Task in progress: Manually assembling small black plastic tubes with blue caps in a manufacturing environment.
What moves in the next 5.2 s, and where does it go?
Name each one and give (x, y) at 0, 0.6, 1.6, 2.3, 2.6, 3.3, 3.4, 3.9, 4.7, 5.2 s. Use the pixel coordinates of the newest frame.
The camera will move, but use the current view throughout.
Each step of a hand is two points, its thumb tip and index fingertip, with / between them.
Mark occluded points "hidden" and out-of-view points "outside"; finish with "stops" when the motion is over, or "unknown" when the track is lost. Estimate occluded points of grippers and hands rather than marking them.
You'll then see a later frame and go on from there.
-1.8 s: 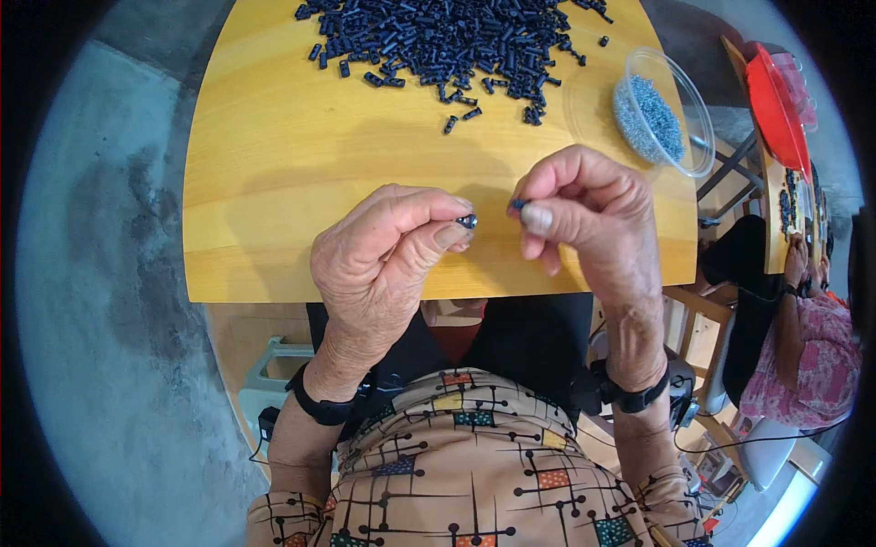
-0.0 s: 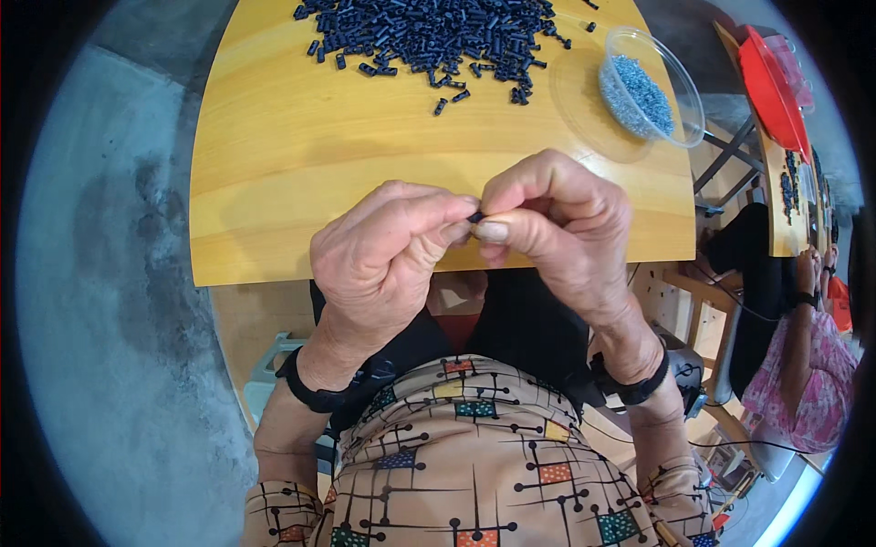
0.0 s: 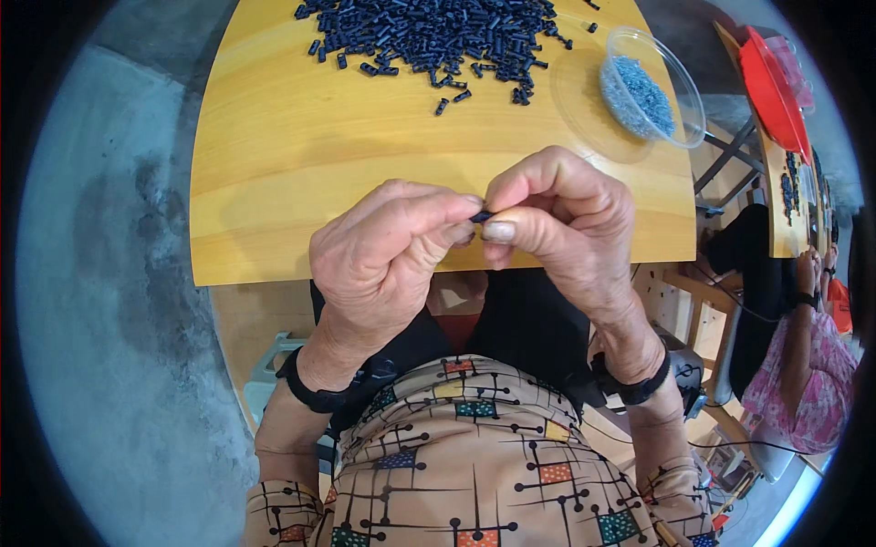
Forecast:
black plastic tube with side holes: (478, 216) (466, 219) (454, 225) (468, 245) (479, 253) (500, 268) (505, 282) (509, 278) (515, 271) (504, 237)
small dark blue plunger cap: (487, 215) (494, 230) (482, 227) (485, 247) (491, 255) hidden hidden hidden hidden hidden
left hand: (469, 219)/(462, 203) (467, 223)/(452, 181) (471, 245)/(442, 220) (478, 262)/(455, 234) (491, 274)/(480, 237) (500, 289)/(500, 246) (500, 299)/(499, 261) (494, 270)/(491, 249) (508, 281)/(509, 259) (490, 260)/(495, 222)
right hand: (488, 223)/(500, 209) (502, 237)/(487, 208) (490, 238)/(488, 208) (486, 237)/(481, 231) (490, 249)/(470, 215) (509, 266)/(456, 220) (513, 282)/(463, 239) (509, 236)/(469, 226) (534, 240)/(486, 241) (530, 199)/(462, 218)

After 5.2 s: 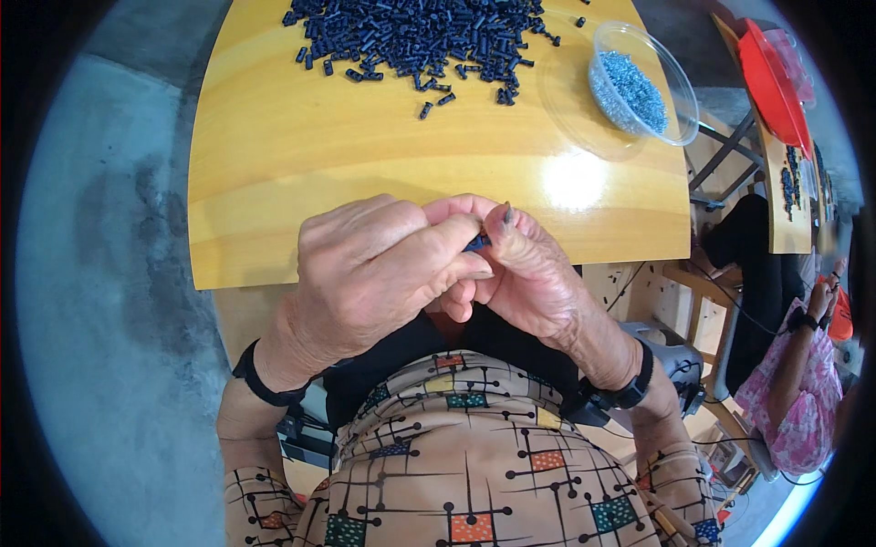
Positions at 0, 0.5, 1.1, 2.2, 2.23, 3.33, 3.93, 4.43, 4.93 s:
black plastic tube with side holes: (476, 242) (474, 239) (471, 235) hidden hidden (705, 105) hidden hidden hidden
left hand: (465, 264)/(465, 228) (443, 249)/(465, 219) (450, 244)/(479, 207) (493, 248)/(507, 229) (494, 247)/(509, 230) (439, 113)/(435, 96) (431, 73)/(439, 61) (501, 66)/(497, 57) (480, 62)/(483, 59)
right hand: (501, 203)/(436, 224) (464, 232)/(440, 249) (469, 246)/(452, 273) (495, 244)/(471, 256) (498, 245)/(473, 259) (728, 113)/(727, 100) (614, 78)/(607, 61) (614, 77)/(607, 66) (641, 54)/(627, 43)

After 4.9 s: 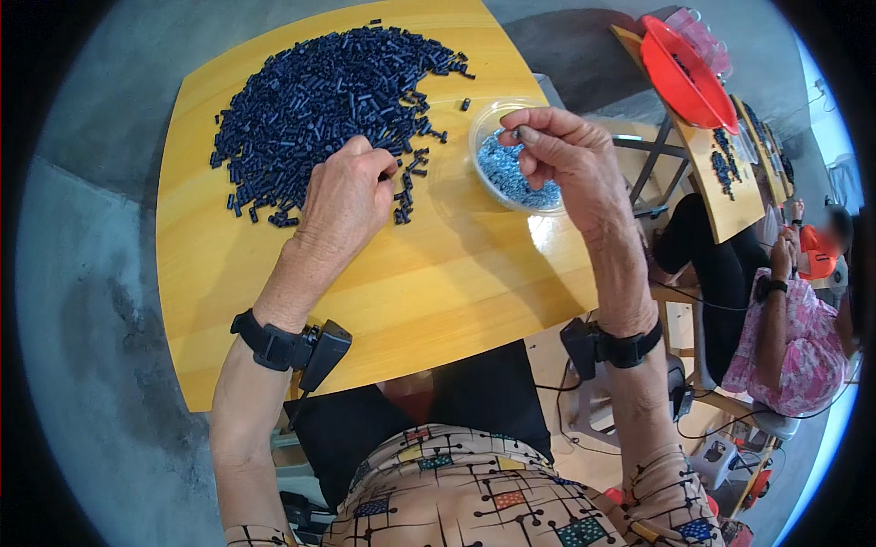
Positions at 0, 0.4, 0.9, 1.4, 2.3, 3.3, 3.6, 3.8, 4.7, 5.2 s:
left hand: (382, 180)/(385, 175) (384, 172)/(383, 162) (385, 170)/(383, 165) (385, 260)/(393, 256) (390, 251)/(398, 248) (387, 247)/(396, 244) (386, 247)/(390, 243) (388, 250)/(392, 246) (404, 250)/(412, 245) (506, 186)/(504, 171)
right hand: (523, 131)/(508, 124) (528, 127)/(508, 118) (528, 130)/(514, 127) (515, 179)/(511, 168) (526, 174)/(522, 159) (539, 152)/(529, 153) (542, 172)/(533, 161) (525, 188)/(518, 176) (536, 158)/(525, 151) (531, 169)/(522, 156)

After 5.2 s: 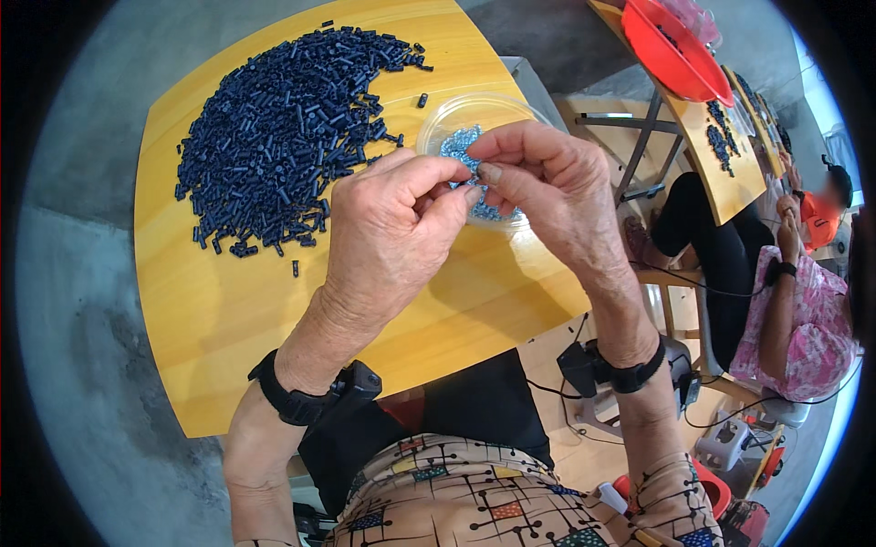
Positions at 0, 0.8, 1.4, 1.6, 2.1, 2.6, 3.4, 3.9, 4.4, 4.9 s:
black plastic tube with side holes: hidden hidden hidden hidden hidden hidden hidden (453, 233) (370, 358) (323, 396)
small metal spring: hidden hidden hidden hidden hidden hidden hidden (513, 202) (400, 347) (344, 381)
left hand: (460, 194)/(455, 176) (444, 172)/(447, 163) (450, 179)/(452, 173) (452, 179)/(456, 173) (449, 172)/(456, 164) (435, 163)/(444, 147) (446, 145)/(456, 130) (447, 246)/(448, 215) (378, 377)/(359, 331) (340, 413)/(315, 383)
right hand: (488, 170)/(477, 156) (478, 170)/(470, 157) (486, 174)/(477, 166) (484, 171)/(477, 169) (512, 184)/(498, 173) (492, 179)/(495, 178) (494, 164)/(487, 161) (529, 185)/(500, 191) (418, 328)/(400, 342) (352, 366)/(340, 372)

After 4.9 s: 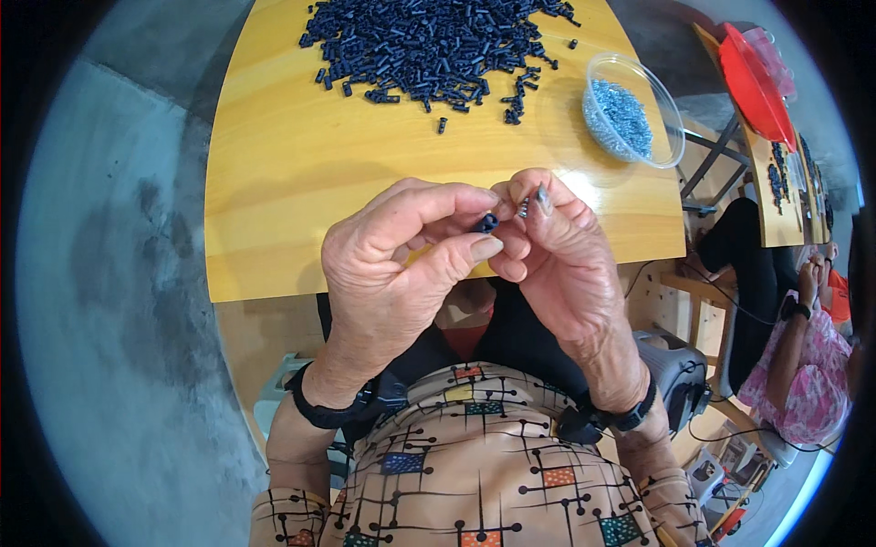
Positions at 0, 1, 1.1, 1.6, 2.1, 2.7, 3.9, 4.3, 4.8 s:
black plastic tube with side holes: (486, 224) (480, 232) (477, 234) (473, 237) (469, 242) (466, 258) (479, 246) (468, 240) (467, 250)
small metal spring: (523, 208) (493, 223) (490, 225) (484, 233) (478, 240) (476, 253) hidden (482, 239) (451, 224)
left hand: (494, 251)/(487, 204) (479, 243)/(469, 221) (474, 244)/(463, 223) (463, 246)/(454, 233) (455, 248)/(446, 229) (466, 274)/(442, 243) (477, 258)/(461, 233) (463, 248)/(455, 223) (465, 263)/(457, 232)
right hand: (544, 190)/(520, 199) (503, 213)/(496, 213) (498, 216)/(495, 216) (480, 231)/(488, 228) (497, 220)/(476, 231) (484, 232)/(469, 239) (493, 225)/(480, 239) (494, 228)/(476, 233) (478, 240)/(471, 244)

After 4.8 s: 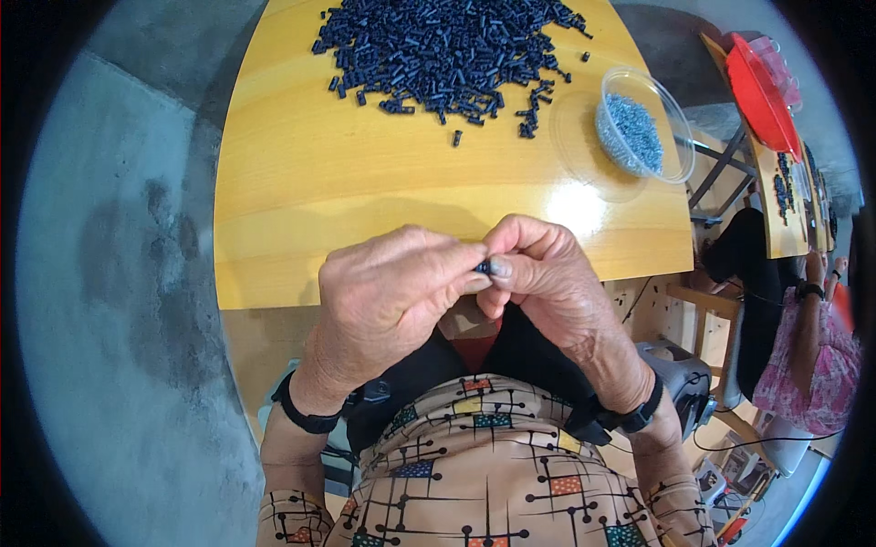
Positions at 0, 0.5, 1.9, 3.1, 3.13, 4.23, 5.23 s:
black plastic tube with side holes: (483, 267) (433, 224) (454, 263) (472, 280) (475, 280) (488, 292) (460, 260)
small metal spring: (468, 240) (439, 225) hidden hidden hidden hidden hidden
small dark blue plunger cap: (457, 138) (457, 138) (465, 263) (482, 282) (486, 281) hidden (478, 263)
left hand: (481, 280)/(474, 249) (439, 234)/(434, 219) (450, 276)/(444, 252) (470, 285)/(465, 268) (471, 285)/(466, 268) (485, 301)/(480, 282) (463, 271)/(455, 244)
right hand: (494, 258)/(487, 261) (483, 161)/(478, 154) (479, 256)/(476, 250) (487, 270)/(482, 261) (488, 270)/(480, 259) (501, 274)/(489, 288) (492, 259)/(475, 226)

